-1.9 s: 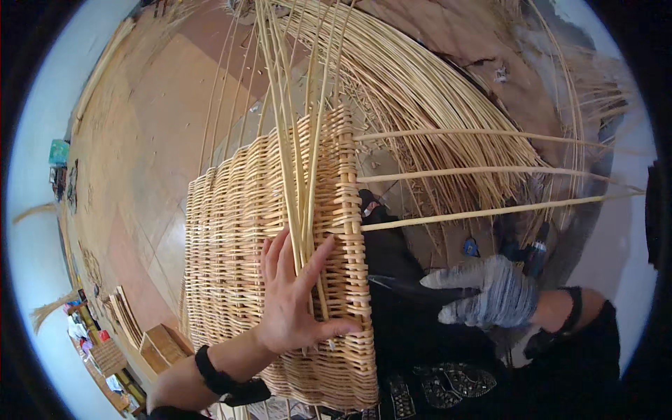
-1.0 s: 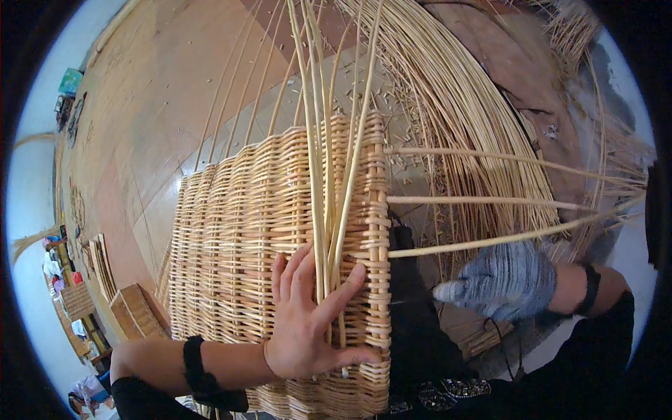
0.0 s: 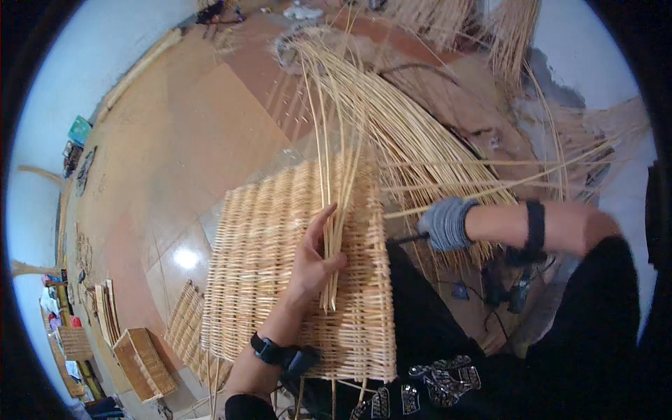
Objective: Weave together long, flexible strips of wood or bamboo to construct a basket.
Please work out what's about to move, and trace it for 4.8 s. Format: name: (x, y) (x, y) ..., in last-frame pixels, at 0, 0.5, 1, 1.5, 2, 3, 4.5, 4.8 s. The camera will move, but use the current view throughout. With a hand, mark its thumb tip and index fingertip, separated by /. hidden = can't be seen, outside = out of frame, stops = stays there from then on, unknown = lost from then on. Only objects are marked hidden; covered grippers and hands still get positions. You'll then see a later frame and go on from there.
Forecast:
woven wicker panel: (297, 268) (308, 264) (313, 254) (313, 241) (309, 248) (320, 247) (306, 246) (305, 246)
bunch of willow rods: (336, 168) (311, 166) (337, 175) (338, 182) (336, 175) (338, 199) stops
dark metal awl with wooden handle: (412, 238) (423, 242) (423, 242) (423, 242) (423, 242) (439, 298) (423, 276) (419, 276)
single willow rod: hidden (489, 243) (476, 248) (462, 234) (468, 224) (473, 243) (446, 222) (442, 218)
left hand: (344, 261)/(335, 208) (324, 235)/(332, 212) (364, 264)/(356, 218) (378, 282)/(368, 219) (379, 274)/(367, 216) (368, 321)/(356, 255) (376, 309)/(361, 252) (375, 311)/(362, 252)
right hand: (433, 249)/(435, 234) (476, 244)/(466, 246) (481, 242)/(473, 251) (465, 217)/(462, 217) (444, 251)/(443, 239) (459, 313)/(442, 293) (447, 276)/(426, 270) (439, 275)/(420, 269)

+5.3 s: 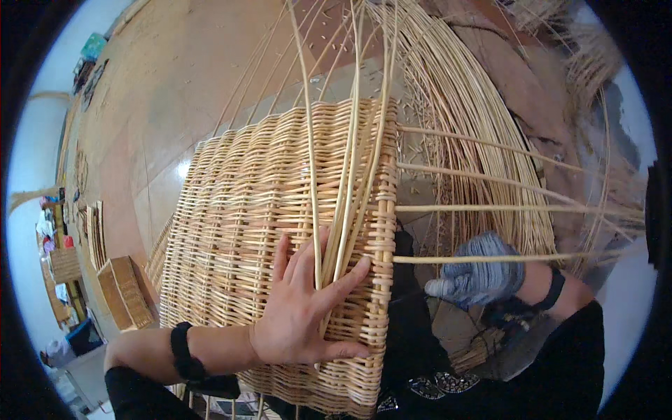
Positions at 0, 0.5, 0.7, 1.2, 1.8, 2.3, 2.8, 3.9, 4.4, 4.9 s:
woven wicker panel: (281, 247) (283, 237) (276, 247) (260, 289) (254, 315) (272, 292) (269, 282) (260, 284) (248, 281) (256, 273)
bunch of willow rods: (349, 173) (344, 172) (345, 172) (340, 190) (463, 236) (355, 194) (352, 190) (351, 197) (308, 171) (326, 203)
dark metal awl with wooden handle: (422, 294) (424, 313) (427, 318) (426, 303) (428, 304) (430, 304) (430, 304) (425, 319) (520, 237) (417, 345)
single willow rod: (504, 258) (495, 255) (497, 262) (538, 306) (555, 321) (516, 298) (503, 290) (501, 336) (502, 254) (502, 252)
single willow rod: hidden hidden hidden hidden hidden (492, 344) (505, 340) (475, 385) (504, 262) (498, 276)
left hand: (364, 356)/(364, 266) (366, 352)/(364, 263) (363, 356)/(364, 265) (329, 294)/(347, 265) (363, 342)/(364, 287) (340, 313)/(349, 260) (351, 337)/(359, 262) (344, 325)/(353, 285) (327, 293)/(315, 233) (320, 367)/(313, 284)
right hand: (443, 312)/(439, 291) (444, 321)/(416, 302) (443, 326)/(422, 308) (443, 320)/(401, 297) (412, 289)/(402, 298) (507, 350)/(487, 337) (499, 315)/(492, 305) (439, 336)/(439, 323) (493, 278)/(494, 257) (433, 367)/(424, 338)

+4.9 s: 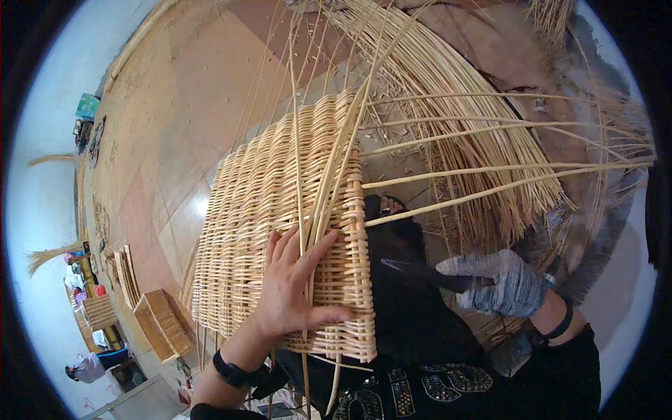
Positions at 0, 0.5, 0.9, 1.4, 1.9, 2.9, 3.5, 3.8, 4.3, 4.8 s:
woven wicker panel: (284, 231) (292, 212) (290, 206) (286, 204) (282, 202) (267, 221) (246, 255) (255, 247) (272, 228) (275, 222)
bunch of willow rods: (331, 163) (332, 156) (348, 156) (350, 156) (353, 156) (337, 149) (375, 137) (283, 142) (318, 136) (324, 138)
dark metal awl with wooden handle: (441, 278) (428, 280) (436, 269) (410, 231) (407, 243) (412, 254) (413, 235) stops
single willow rod: (488, 168) (473, 166) (459, 155) (444, 152) (429, 150) (466, 145) (489, 151) (503, 155) (483, 150) (442, 148)
single willow rod: (494, 190) (482, 190) (470, 177) (456, 172) (442, 168) (470, 158) (495, 163) (511, 167) (485, 163) (455, 165)
single willow rod: hidden hidden hidden hidden hidden hidden hidden (505, 208) (502, 242) (484, 225)
left hand: (353, 318)/(334, 234) (353, 311)/(330, 226) (366, 304)/(351, 224) unknown
right hand: (463, 300)/(446, 270) (460, 299)/(440, 274) (469, 286)/(447, 272) (449, 231)/(415, 217) (445, 236)/(415, 227) (449, 274)/(439, 294) (370, 213)/(396, 183) (449, 245)/(433, 238) (515, 231)/(491, 239) (459, 229)/(447, 208)

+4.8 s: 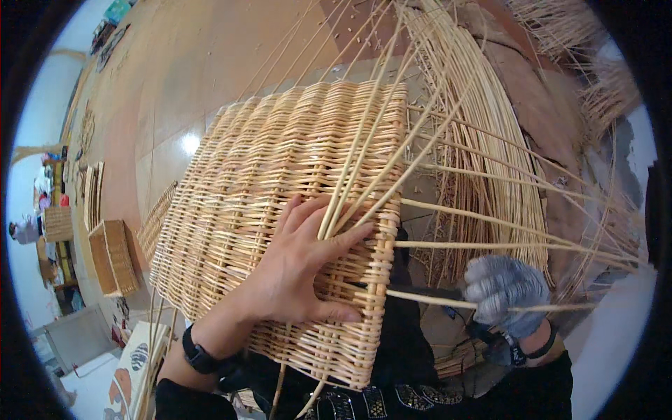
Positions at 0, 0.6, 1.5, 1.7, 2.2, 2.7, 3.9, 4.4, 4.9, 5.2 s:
woven wicker panel: (286, 223) (282, 223) (326, 236) (331, 230) (338, 218) (330, 214) (322, 201) (303, 230) (279, 245) (272, 280)
bunch of willow rods: (383, 147) (392, 151) (429, 181) (432, 180) (429, 177) (432, 168) (430, 168) (432, 179) (405, 147) (529, 227)
dark metal awl with wooden handle: (433, 295) (433, 295) (458, 347) (455, 350) (462, 341) (469, 337) (442, 325) (434, 332) (444, 319) (449, 311)
single willow rod: (504, 223) (494, 227) (543, 233) (534, 228) (528, 222) (526, 206) (490, 193) (508, 236) (565, 274) (557, 264)
single willow rod: (509, 246) (501, 248) (543, 247) (532, 245) (525, 239) (526, 221) (494, 214) (511, 253) (557, 307) (565, 297)
single willow rod: (504, 308) (497, 317) (531, 298) (520, 292) (513, 288) (520, 269) (502, 247) (503, 292) (529, 300) (544, 305)
left hand: (357, 317)/(369, 223) (358, 317)/(372, 228) (365, 364)/(390, 256) (373, 363)/(395, 254) (377, 361)/(386, 254) (386, 351)/(391, 246) (397, 348)/(392, 251) (377, 357)/(389, 256) (353, 258)/(374, 233) (382, 357)/(407, 321)
right hand: (480, 302)/(477, 277) (460, 321)/(455, 314) (476, 370)/(468, 338) (470, 373)/(461, 341) (484, 355)/(460, 331) (488, 359)/(472, 330) (468, 335)/(449, 319) (457, 352)/(436, 367) (435, 311)/(456, 285) (465, 270)/(436, 244)

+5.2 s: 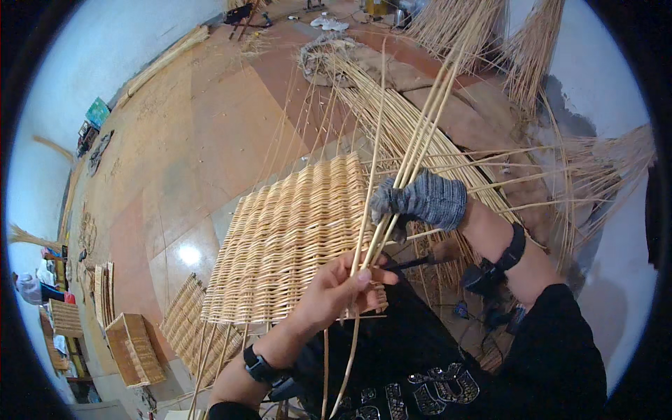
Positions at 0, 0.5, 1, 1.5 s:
woven wicker panel: (294, 244) (309, 240) (307, 239) (309, 233)
bunch of willow rods: (404, 168) (418, 183) (339, 188) (353, 190)
single willow rod: (464, 188) (458, 189) (452, 189) (437, 191)
single willow rod: (484, 201) (486, 190) (456, 195) (431, 185)
single willow rod: (475, 217) (494, 211) (464, 219) (446, 215)
left hand: (369, 274)/(379, 255) (374, 267)/(380, 267) (335, 254)/(335, 243) (375, 284)/(366, 235)
right hand: (380, 198)/(371, 204) (387, 226)/(386, 233) (473, 256)/(459, 263) (445, 260)/(445, 258)

